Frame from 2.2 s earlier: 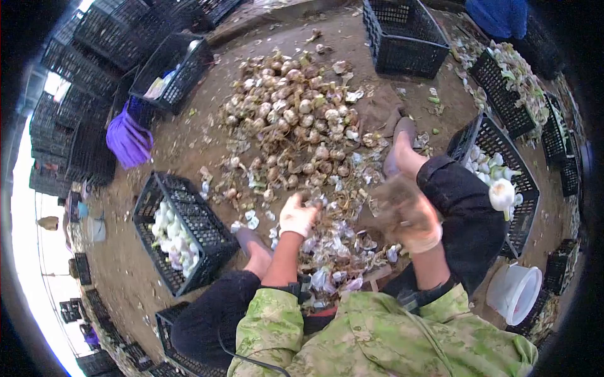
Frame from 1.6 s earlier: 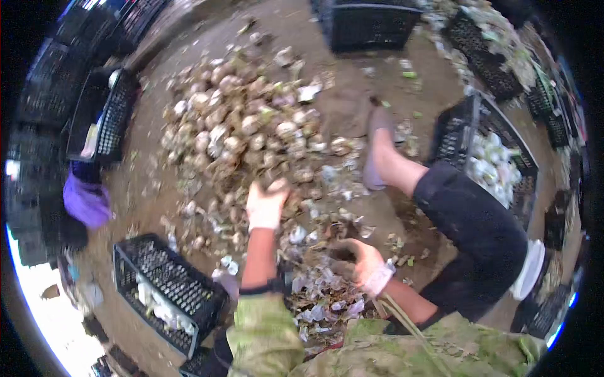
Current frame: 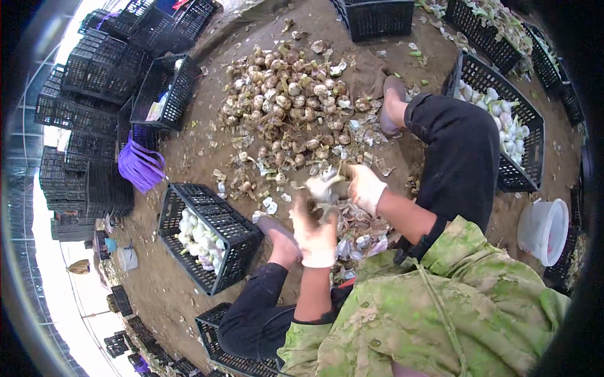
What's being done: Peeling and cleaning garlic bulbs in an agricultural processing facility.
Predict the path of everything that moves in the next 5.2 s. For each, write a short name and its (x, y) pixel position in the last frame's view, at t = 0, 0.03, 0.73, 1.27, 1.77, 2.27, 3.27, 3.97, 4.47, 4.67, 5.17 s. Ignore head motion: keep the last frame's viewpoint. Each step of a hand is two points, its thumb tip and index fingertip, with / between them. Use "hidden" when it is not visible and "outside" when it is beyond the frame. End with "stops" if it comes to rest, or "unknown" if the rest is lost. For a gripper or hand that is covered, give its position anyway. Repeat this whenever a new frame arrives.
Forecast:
garlic bulb: (321, 189) (317, 196) (277, 223) (333, 196) (327, 202) (349, 199) hidden hidden hidden hidden hidden
garlic bulb: hidden hidden hidden hidden hidden hidden (322, 145) (322, 201) (313, 215) (319, 205) (302, 188)
left hand: (327, 204)/(301, 188) (331, 206)/(304, 187) (251, 218)/(271, 209) (326, 205)/(321, 198) (307, 208)/(307, 206) (287, 209)/(289, 197) (312, 152)/(311, 144) (326, 206)/(302, 189) (317, 210)/(308, 203) (306, 213)/(308, 203) (304, 183)/(304, 179)
right hand: (327, 190)/(325, 182) (325, 189)/(322, 182) (339, 182)/(339, 180) (338, 207)/(333, 186) (348, 200)/(326, 196) (355, 166)/(333, 189) (348, 162)/(346, 163) (322, 196)/(323, 193) (330, 202)/(325, 197) (338, 209)/(328, 198) (334, 164)/(329, 166)

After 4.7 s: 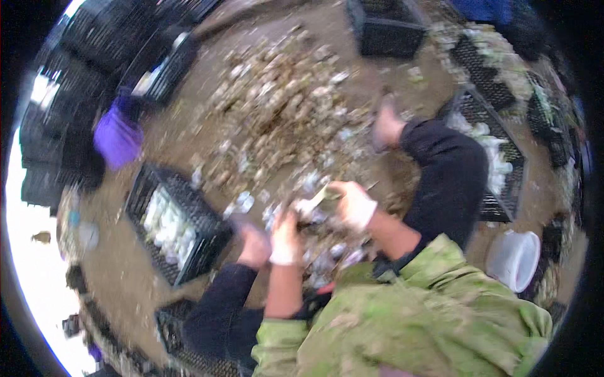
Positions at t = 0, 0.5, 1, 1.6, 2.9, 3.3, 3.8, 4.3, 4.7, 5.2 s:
garlic bulb: (304, 207) (288, 187) (325, 184) (331, 197) hidden hidden hidden hidden hidden hidden
large garlic bulb: hidden hidden hidden hidden hidden (302, 80) (294, 117) (294, 189) (311, 210) (297, 211)
left hand: (290, 213)/(291, 203) (292, 182)/(290, 179) (304, 203)/(289, 181) (306, 200)/(307, 197) (309, 168)/(301, 163) (308, 90)/(296, 80) (280, 115)/(284, 108) (305, 199)/(270, 169) (313, 220)/(296, 193) (305, 227)/(288, 199)
right hand: (323, 214)/(313, 202) (324, 168)/(318, 170) (327, 202)/(320, 179) (332, 209)/(327, 188) (414, 126)/(406, 126) (355, 154)/(349, 154) (348, 151)/(338, 153) (316, 188)/(300, 172) (309, 195)/(308, 190) (322, 202)/(313, 196)

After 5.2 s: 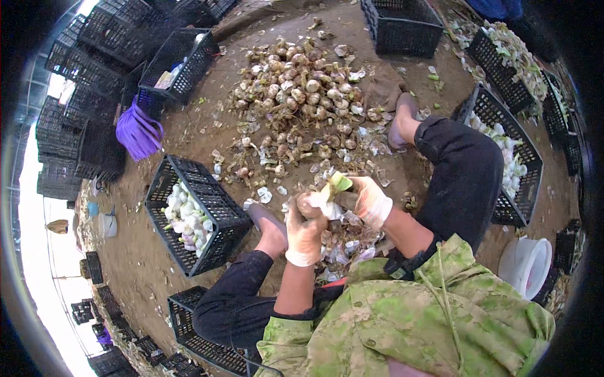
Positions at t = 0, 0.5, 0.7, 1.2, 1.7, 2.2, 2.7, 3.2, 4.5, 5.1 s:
large garlic bulb: (312, 205) (310, 196) (321, 186) (331, 202) (338, 188) (351, 190) (343, 201) (343, 196) (171, 225) hidden
left hand: (319, 220)/(304, 193) (317, 200)/(326, 190) (332, 203)/(314, 177) (296, 185)/(321, 178) (314, 221)/(312, 177) (340, 204)/(337, 195) (315, 199)/(306, 189) (252, 194)/(253, 187) (232, 204)/(239, 196) (287, 153)/(282, 150)
right hand: (337, 197)/(328, 191) (334, 179)/(326, 174) (351, 185)/(343, 178) (373, 162)/(366, 156) (341, 209)/(334, 182) (349, 206)/(345, 178) (355, 216)/(335, 188) (352, 200)/(334, 194) (336, 179)/(333, 175) (343, 193)/(343, 187)

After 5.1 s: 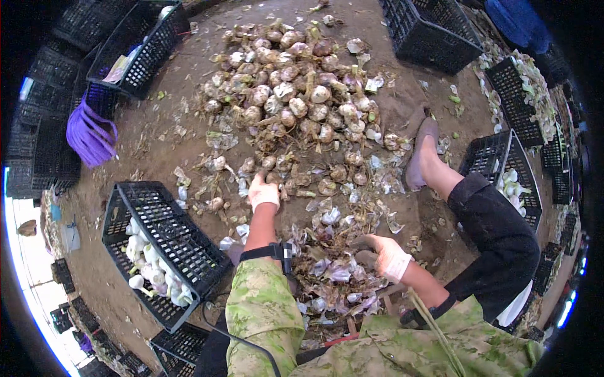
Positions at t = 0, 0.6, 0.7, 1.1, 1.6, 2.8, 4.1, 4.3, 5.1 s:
purplish garlic bulb: (271, 177) (354, 285) (358, 291) (355, 297) (346, 282) (352, 318) (366, 309) (362, 313) (318, 324)
left hand: (274, 179)/(266, 173) (361, 291)/(343, 274) (363, 294)/(347, 281) (364, 301)/(347, 288) (374, 289)/(366, 269) (344, 322)/(348, 301) (365, 318)/(346, 286) (364, 333)/(346, 291) (315, 336)/(291, 309)
right hand: (357, 257)/(355, 245) (356, 277)/(353, 268) (361, 280)/(354, 269) (363, 296)/(355, 285) (356, 235)/(348, 244) (379, 296)/(367, 293) (383, 309)/(383, 287) (392, 287)/(384, 282) (368, 281)/(362, 273)

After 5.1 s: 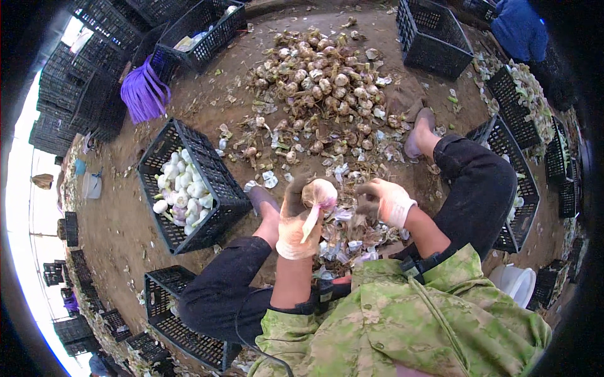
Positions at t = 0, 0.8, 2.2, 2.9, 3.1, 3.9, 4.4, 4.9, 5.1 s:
purplish garlic bulb: (320, 194) (233, 223) hidden hidden hidden hidden hidden hidden hidden
garlic bulb: hidden hidden (289, 86) (349, 184) (348, 188) (330, 210) (319, 198) (282, 195) (318, 192)
left hand: (316, 205)/(301, 177) (249, 239)/(207, 217) (299, 83)/(289, 76) (364, 181)/(348, 157) (363, 195)/(350, 157) (334, 197)/(337, 188) (345, 194)/(327, 173) (278, 171)/(300, 168) (295, 187)/(313, 171)
right hand: (365, 201)/(361, 194) (358, 201)/(351, 196) (373, 179)/(371, 180) (367, 164)/(364, 163) (365, 171)/(363, 169) (356, 201)/(351, 193) (350, 204)/(347, 192) (385, 172)/(374, 161) (350, 216)/(346, 184)

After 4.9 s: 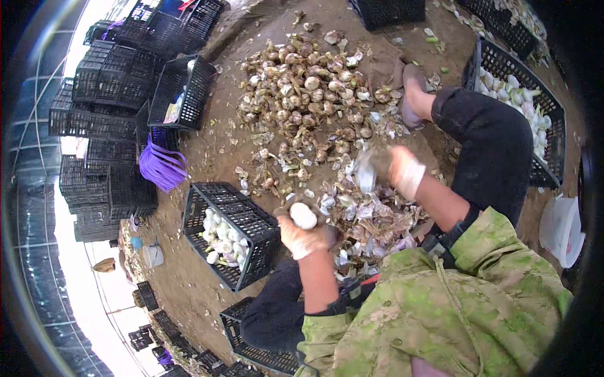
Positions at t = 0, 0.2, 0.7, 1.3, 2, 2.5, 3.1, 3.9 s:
garlic bulb: (302, 216) (328, 204) (350, 197) (359, 196) (353, 212) (229, 257) hidden hidden
small garlic bulb: (269, 183) (269, 183) (269, 183) (269, 183) (269, 183) (269, 183) (272, 184) (356, 199)
left hand: (276, 209)/(295, 198) (286, 224)/(306, 196) (337, 210)/(333, 204) (329, 213)/(324, 208) (369, 220)/(345, 197) (258, 222)/(267, 215) (276, 183)/(270, 181) (365, 204)/(343, 188)
right hand: (368, 174)/(359, 163) (352, 226)/(342, 194) (353, 209)/(350, 187) (365, 183)/(343, 184) (365, 190)/(346, 196) (363, 194)/(355, 192) (371, 191)/(367, 186) (357, 182)/(354, 179)

